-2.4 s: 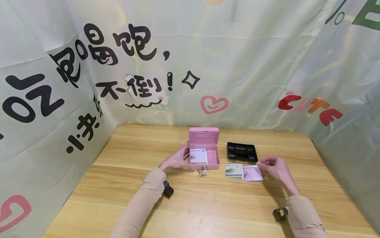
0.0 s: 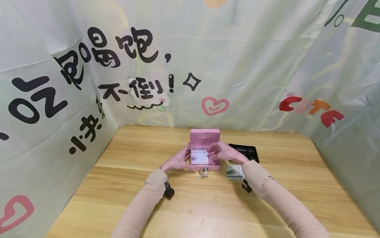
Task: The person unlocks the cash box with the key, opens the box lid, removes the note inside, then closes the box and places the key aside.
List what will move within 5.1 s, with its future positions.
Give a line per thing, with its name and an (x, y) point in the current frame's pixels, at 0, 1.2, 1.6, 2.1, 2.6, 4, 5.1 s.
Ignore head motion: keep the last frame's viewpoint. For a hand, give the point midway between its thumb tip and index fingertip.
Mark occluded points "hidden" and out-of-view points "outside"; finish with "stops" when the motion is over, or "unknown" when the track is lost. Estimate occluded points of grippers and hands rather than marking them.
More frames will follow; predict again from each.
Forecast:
folded pale blue banknote: (200, 157) (199, 157) (198, 157) (198, 157) (199, 157) (213, 151) (241, 155)
right hand: (212, 155) (208, 153) (207, 151) (205, 152) (205, 152) (221, 145) (249, 151)

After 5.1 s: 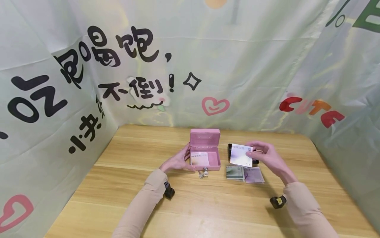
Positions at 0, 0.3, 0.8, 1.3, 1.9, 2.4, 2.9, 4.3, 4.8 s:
folded pale blue banknote: (241, 155) (251, 156) (266, 161) (274, 165) (275, 171) (274, 174) stops
right hand: (249, 151) (260, 152) (274, 156) (281, 160) (283, 165) (281, 169) (279, 170) stops

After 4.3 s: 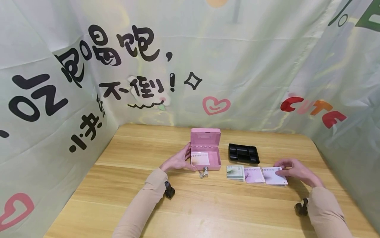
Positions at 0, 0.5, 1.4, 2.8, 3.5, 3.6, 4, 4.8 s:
right hand: (280, 172) (279, 172) (274, 163) (220, 152) (211, 158) (210, 158) (207, 160) (207, 156)

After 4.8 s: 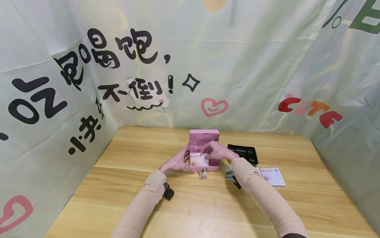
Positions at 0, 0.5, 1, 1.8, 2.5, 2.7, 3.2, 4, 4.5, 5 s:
folded orange-pink banknote: (199, 159) (199, 159) (200, 159) (204, 154) (213, 153) (217, 153) (228, 153) (249, 156) (263, 159) (276, 161)
right hand: (206, 157) (206, 156) (207, 156) (211, 149) (222, 148) (226, 147) (238, 147) (261, 152) (274, 153) (288, 153)

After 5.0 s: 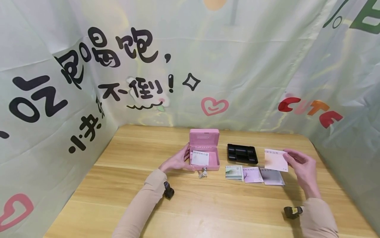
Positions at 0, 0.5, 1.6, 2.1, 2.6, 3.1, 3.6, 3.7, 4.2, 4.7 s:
folded orange-pink banknote: (276, 161) (283, 164) hidden hidden (292, 176) stops
right hand: (288, 153) (294, 158) unknown

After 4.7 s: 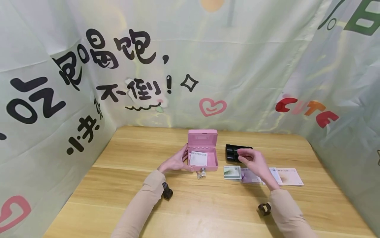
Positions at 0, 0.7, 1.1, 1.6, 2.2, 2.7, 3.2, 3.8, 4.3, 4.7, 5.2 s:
right hand: (242, 154) (218, 155) (210, 155) (207, 154) (205, 155) (204, 156) (204, 156) (205, 155) (206, 154) (208, 150) (211, 149)

